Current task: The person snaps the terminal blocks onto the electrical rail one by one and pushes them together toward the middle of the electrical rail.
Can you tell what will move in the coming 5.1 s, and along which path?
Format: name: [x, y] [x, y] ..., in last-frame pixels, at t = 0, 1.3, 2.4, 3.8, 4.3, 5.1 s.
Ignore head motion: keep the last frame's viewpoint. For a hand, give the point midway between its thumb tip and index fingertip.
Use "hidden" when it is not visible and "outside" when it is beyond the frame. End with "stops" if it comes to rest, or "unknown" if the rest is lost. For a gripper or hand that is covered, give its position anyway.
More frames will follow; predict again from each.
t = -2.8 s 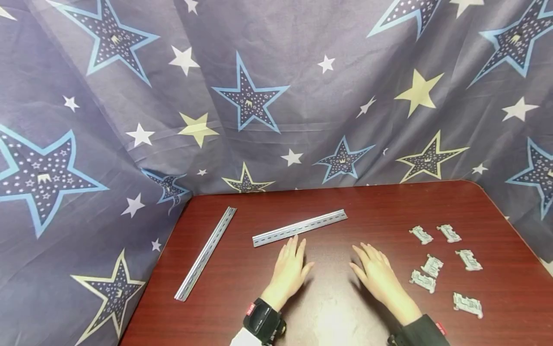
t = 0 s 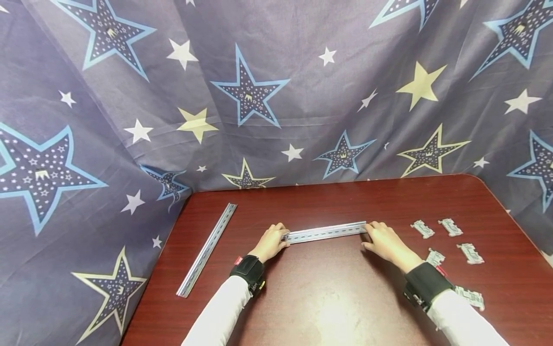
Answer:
silver slotted DIN rail: [325, 233] [341, 246] stops
left hand: [280, 238] [296, 246] [291, 248] stops
right hand: [351, 234] [364, 245] [374, 234] [408, 228] [408, 225] [400, 220]

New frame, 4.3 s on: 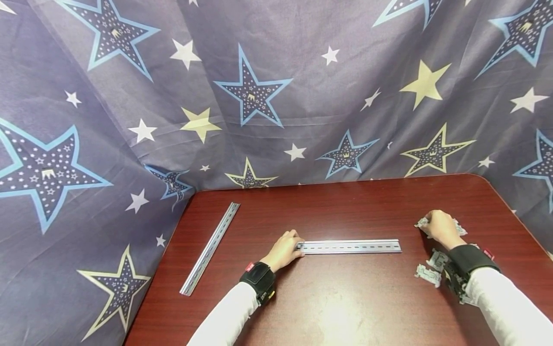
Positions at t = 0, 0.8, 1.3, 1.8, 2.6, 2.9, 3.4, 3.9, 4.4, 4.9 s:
gray terminal block: [425, 227] [417, 225] [398, 223] [376, 228] [344, 237] [335, 241] [324, 246] [320, 248] [317, 248] [315, 249]
right hand: [411, 225] [403, 220] [384, 218] [364, 222] [335, 230] [326, 235] [314, 241] [310, 242] [308, 239] [305, 238]

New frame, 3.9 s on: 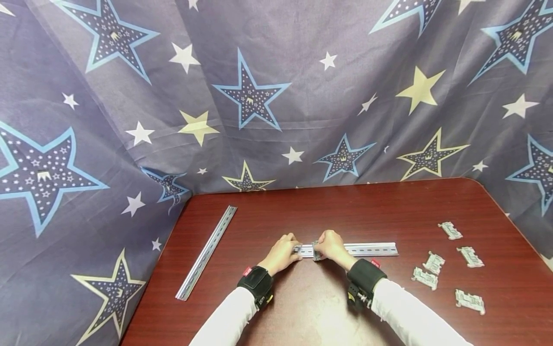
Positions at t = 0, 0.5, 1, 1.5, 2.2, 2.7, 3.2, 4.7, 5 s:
right hand: [308, 245] [306, 242] [303, 241] [301, 237] [302, 238] [307, 237] [341, 226] [425, 222] [428, 222]

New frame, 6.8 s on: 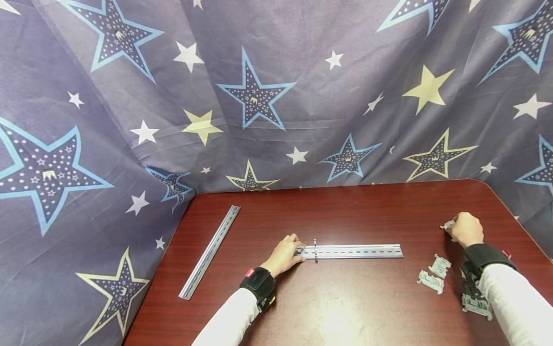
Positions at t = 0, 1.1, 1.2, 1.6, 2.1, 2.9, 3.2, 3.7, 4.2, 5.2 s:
gray terminal block: [450, 229] [440, 226] [438, 225] [425, 222] [407, 222] [382, 226] [371, 230] [355, 235] [340, 244] [328, 251]
right hand: [438, 228] [428, 221] [425, 220] [413, 218] [397, 217] [371, 221] [361, 224] [345, 229] [331, 236] [319, 245]

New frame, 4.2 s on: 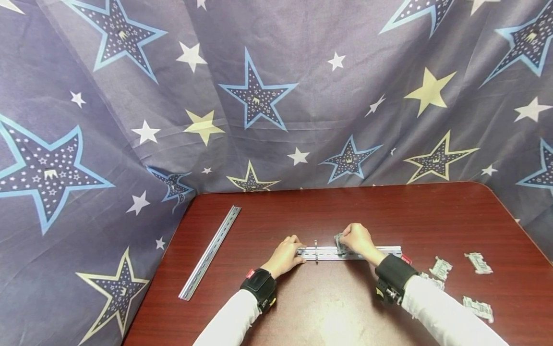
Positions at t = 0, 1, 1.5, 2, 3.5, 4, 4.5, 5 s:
gray terminal block: [341, 245] [329, 253] stops
right hand: [332, 238] [320, 246] [320, 246] [319, 246] [316, 239] [314, 240] [318, 237] [334, 231]

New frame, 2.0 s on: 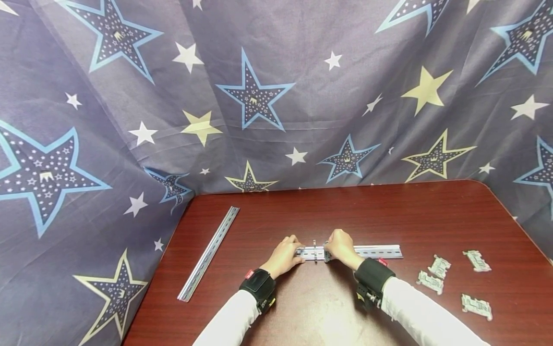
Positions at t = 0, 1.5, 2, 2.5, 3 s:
right hand: [318, 246] [315, 239] [313, 239] [317, 237] [333, 231]

